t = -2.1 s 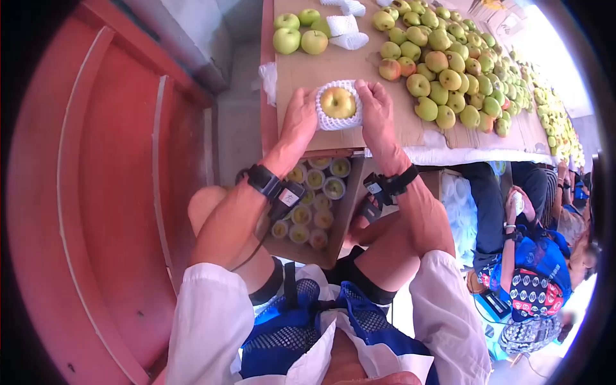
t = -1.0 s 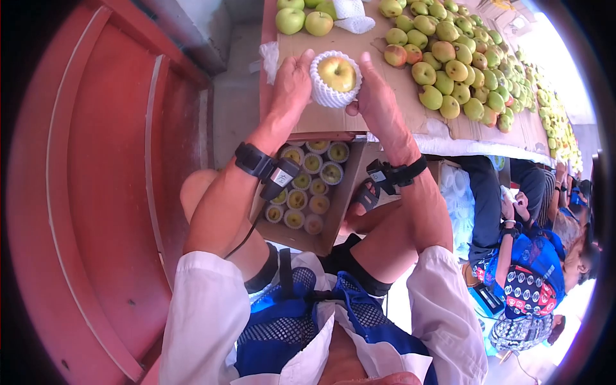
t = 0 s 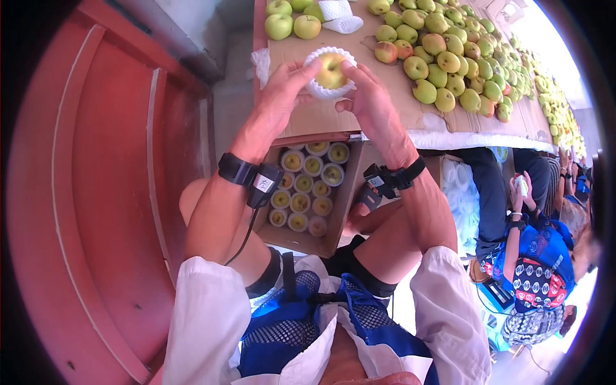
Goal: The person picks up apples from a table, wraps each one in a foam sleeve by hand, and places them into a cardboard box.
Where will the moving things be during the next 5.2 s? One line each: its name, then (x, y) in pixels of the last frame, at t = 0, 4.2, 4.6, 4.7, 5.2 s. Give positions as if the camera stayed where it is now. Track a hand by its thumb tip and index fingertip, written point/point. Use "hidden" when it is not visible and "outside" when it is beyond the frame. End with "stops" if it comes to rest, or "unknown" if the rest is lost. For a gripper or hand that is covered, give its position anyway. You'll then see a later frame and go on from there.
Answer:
yellow apple in white foam sleeve: (330, 72) hidden (321, 191) (322, 190) (318, 197)

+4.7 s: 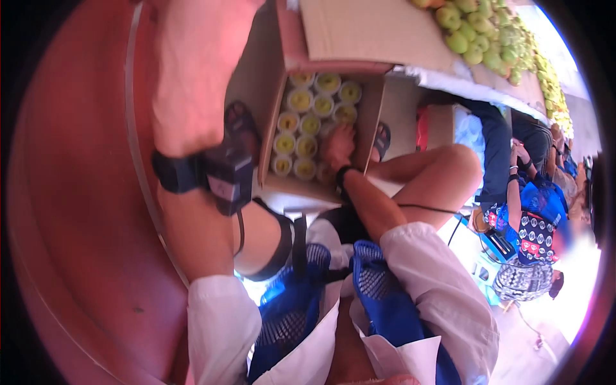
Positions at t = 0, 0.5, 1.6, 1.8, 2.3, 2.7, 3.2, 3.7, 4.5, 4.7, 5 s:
white foam net sleeve: hidden hidden hidden hidden hidden (467, 197) (475, 193) (491, 150) (459, 68) (450, 55) (429, 34)
white foam net sleeve: hidden hidden hidden hidden hidden (483, 195) (494, 186) (501, 110) (418, 11) outside outside
white foam net sleeve: hidden hidden hidden hidden hidden hidden hidden (525, 120) outside outside outside
left hand: outside outside outside outside outside outside outside (459, 50)/(449, 48) (404, 10)/outside outside outside
right hand: (334, 136)/(340, 128) (324, 135)/(334, 123) (465, 191)/(472, 189) (460, 177)/(481, 178) (466, 182)/(470, 182) (479, 195)/(481, 192) (493, 193)/(490, 180) (504, 128)/(506, 107) (468, 15)/(429, 5) (456, 3)/outside outside

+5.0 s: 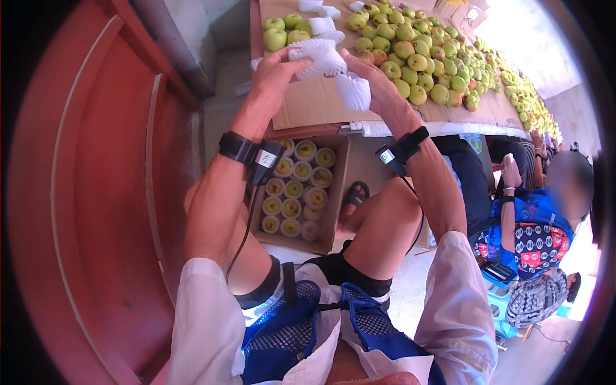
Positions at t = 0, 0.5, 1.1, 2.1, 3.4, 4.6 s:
white foam net sleeve: (353, 91) (329, 64) (329, 64) (398, 52) (363, 61) (327, 46)
white foam net sleeve: (318, 60) (302, 59) (297, 68) (311, 64) hidden (325, 63)
white foam net sleeve: (308, 46) (291, 45) (293, 54) (306, 50) stops
left hand: (311, 60)/(311, 51) (292, 58)/(288, 49) (288, 71)/(288, 59) (296, 67)/(294, 41) (347, 61)/(346, 60) (309, 40)/(311, 40)
right hand: (345, 55)/(329, 60) (355, 56)/(352, 61) (341, 71)/(341, 51) (399, 59)/(400, 61) (361, 69)/(352, 66) (393, 92)/(402, 78)

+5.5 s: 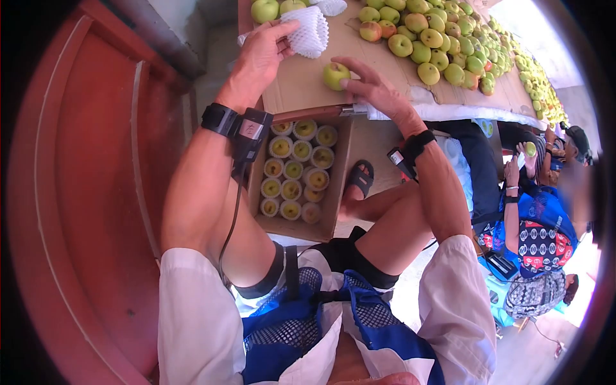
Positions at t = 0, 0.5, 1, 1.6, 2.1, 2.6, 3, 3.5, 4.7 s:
green apple: (336, 76) (348, 76) (383, 78) (383, 78) (383, 78) (383, 78) (383, 78) (363, 74) (368, 62)
white foam net sleeve: (306, 32) (324, 49) (338, 56) (348, 65) (348, 68) (346, 68) (342, 67) (336, 73) (343, 58)
left hand: (293, 22)/(295, 19) (311, 39)/(317, 37) (321, 40)/(334, 34) (335, 49)/(347, 47) (330, 46)/(340, 41) (325, 51)/(332, 52) (325, 51)/(330, 53) (321, 57)/(322, 61) (324, 48)/(338, 44)
right hand: (347, 81)/(336, 63) (343, 82)/(339, 62) (370, 50)/(350, 54) (378, 49)/(365, 48) (381, 48)/(372, 47) (372, 51)/(366, 54) (361, 53)/(358, 57) (352, 60)/(355, 61) (369, 39)/(367, 38)

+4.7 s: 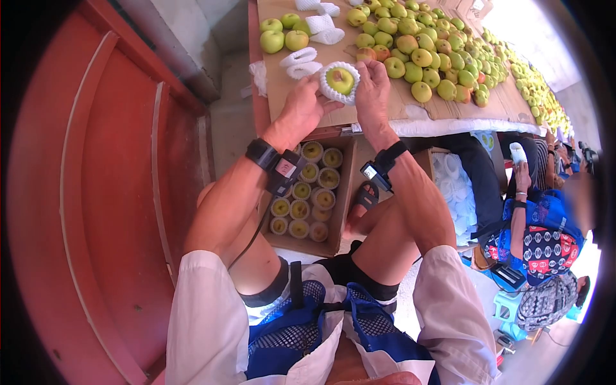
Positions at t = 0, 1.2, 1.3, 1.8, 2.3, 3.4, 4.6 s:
green apple: (340, 82) (312, 118) (298, 144) (296, 179) (296, 191) stops
white foam net sleeve: (339, 83) (315, 107) (308, 126) (299, 171) (296, 192) (294, 189) hidden
left hand: (321, 74)/(334, 70) (303, 91)/(316, 90) (299, 101)/(314, 101) unknown
right hand: (360, 64)/(359, 64) (319, 122)/(320, 83) (313, 133)/(316, 95) unknown

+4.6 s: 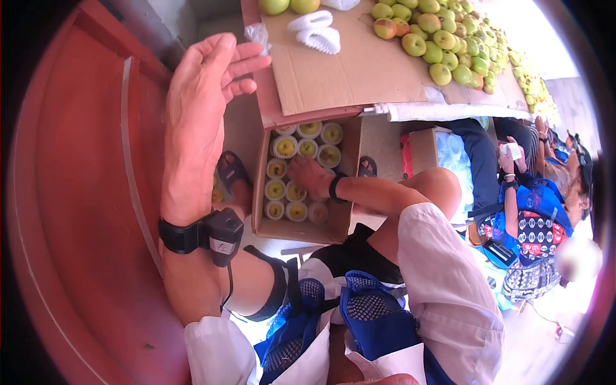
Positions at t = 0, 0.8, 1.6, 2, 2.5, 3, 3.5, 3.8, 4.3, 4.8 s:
red and yellow apple: (385, 29) (385, 29) (373, 25) (331, 37) (323, 42) (326, 45) (325, 66) (326, 71) stops
left hand: (230, 37)/(239, 38) (265, 32)/(261, 31) (278, 36)/(273, 33) (310, 18)/(327, 26) (296, 25)/(322, 28) (302, 29)/(340, 36) (276, 31)/(283, 45) (290, 54)/(287, 53) (304, 60)/(301, 53) (302, 59)/(300, 54)
right hand: (306, 178)/(297, 171) (367, 60)/(367, 50) (363, 34)/(383, 21) (323, 62)/(344, 21) (319, 75)/(334, 17) (323, 71)/(330, 19) (319, 75)/(331, 54) (322, 85)/(331, 51) (323, 91)/(334, 54) (343, 51)/(348, 51)

